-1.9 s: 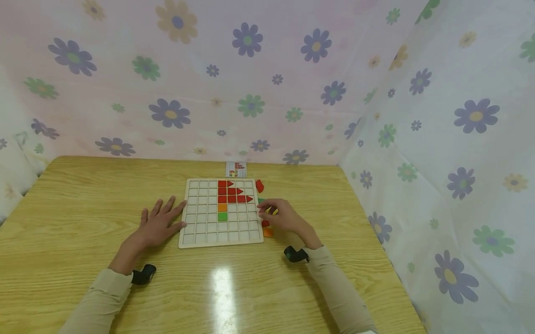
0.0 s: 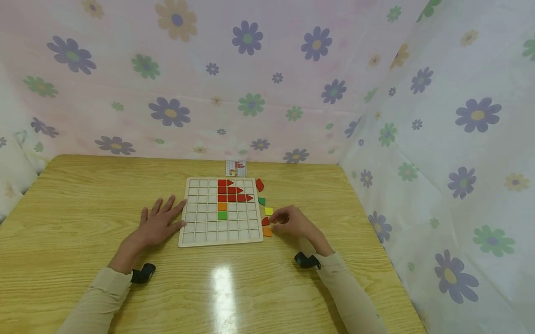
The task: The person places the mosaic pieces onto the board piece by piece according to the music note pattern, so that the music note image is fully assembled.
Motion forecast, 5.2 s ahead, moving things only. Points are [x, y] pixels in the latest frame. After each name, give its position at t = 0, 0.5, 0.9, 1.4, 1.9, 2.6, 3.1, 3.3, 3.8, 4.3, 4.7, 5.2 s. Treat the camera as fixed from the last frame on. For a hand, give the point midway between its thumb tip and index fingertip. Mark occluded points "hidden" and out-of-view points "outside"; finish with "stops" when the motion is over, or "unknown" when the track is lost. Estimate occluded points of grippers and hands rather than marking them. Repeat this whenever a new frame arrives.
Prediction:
orange square tile: [267, 232] [267, 233] [267, 229] [255, 224] [243, 227] [228, 225] [225, 224] stops
right hand: [275, 226] [272, 236] [272, 233] [259, 228] [245, 229] [233, 226] [230, 224] stops

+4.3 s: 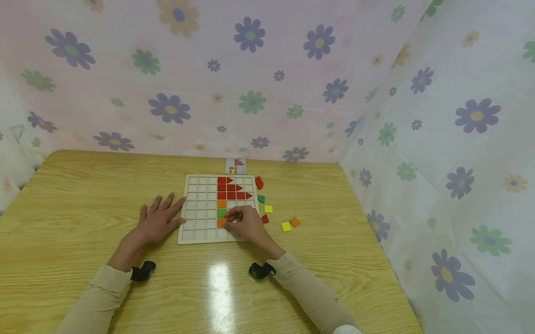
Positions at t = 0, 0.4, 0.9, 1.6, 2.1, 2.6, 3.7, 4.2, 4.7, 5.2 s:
right hand: [227, 223] [228, 222] [227, 222] [228, 222] [238, 215] [260, 214] [283, 220] [270, 221] stops

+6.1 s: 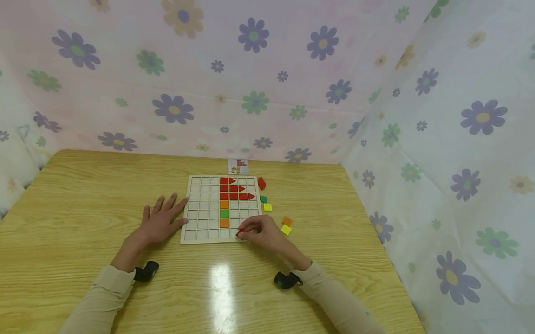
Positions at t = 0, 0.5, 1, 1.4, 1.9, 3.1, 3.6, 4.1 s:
red quarter-circle tile: [240, 232] [226, 234] stops
right hand: [243, 234] [231, 232] [229, 233] [229, 235] [228, 234] [274, 206] [272, 208] [271, 211]

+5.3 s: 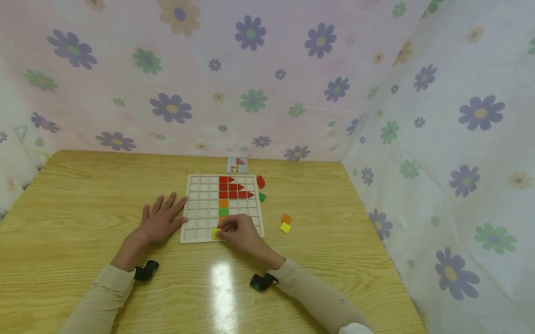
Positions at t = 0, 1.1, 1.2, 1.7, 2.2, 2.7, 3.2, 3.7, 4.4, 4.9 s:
yellow square tile: [285, 227] [285, 227] [285, 227] [285, 227] [283, 225] [249, 227] [231, 225] [219, 222] [214, 222] [214, 222]
right hand: [221, 233] [226, 226] [236, 224] [287, 230] [282, 229] [255, 229] [236, 225] [223, 223] [219, 221] [218, 221]

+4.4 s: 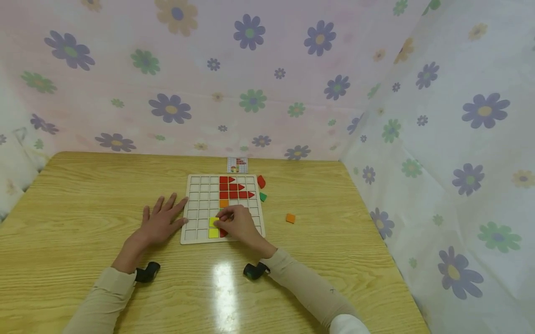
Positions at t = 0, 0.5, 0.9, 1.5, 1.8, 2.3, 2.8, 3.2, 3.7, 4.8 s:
right hand: [219, 222] [219, 222] [218, 222] [226, 212] [244, 208] [264, 201] [269, 191] [268, 186] stops

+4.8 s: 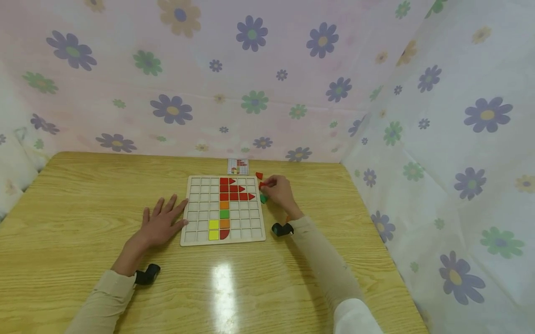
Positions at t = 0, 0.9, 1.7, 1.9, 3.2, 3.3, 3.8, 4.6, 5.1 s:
red quarter-circle tile: [262, 185] [226, 212] [214, 214] stops
right hand: [267, 186] [229, 213] [216, 212] [216, 213] [220, 206] [224, 201] [260, 177] [263, 179] [269, 186]

